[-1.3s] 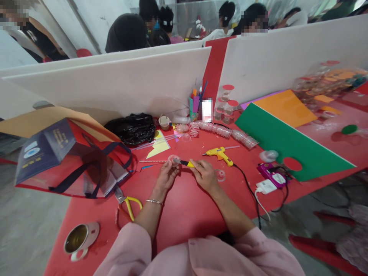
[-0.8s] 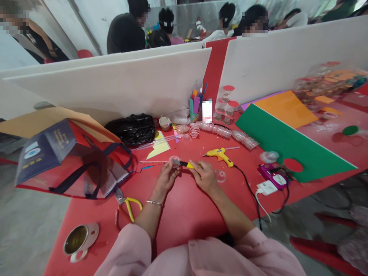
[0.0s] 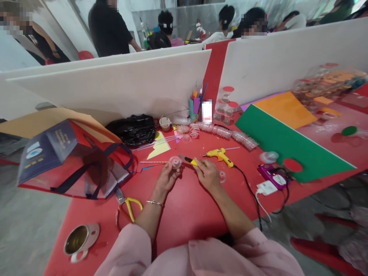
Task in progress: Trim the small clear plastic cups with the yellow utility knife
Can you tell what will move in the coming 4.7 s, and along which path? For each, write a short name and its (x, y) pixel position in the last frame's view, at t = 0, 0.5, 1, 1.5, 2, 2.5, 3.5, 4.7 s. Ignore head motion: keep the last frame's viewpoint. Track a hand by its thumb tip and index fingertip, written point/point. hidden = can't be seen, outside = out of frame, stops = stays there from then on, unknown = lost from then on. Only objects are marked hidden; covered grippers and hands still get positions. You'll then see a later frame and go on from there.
right hand: (196, 167)/(195, 158) (192, 171)/(190, 162) (199, 167)/(198, 157) (197, 167)/(195, 158) (194, 169)/(192, 160) (193, 170)/(191, 161) (196, 167)/(190, 169) unknown

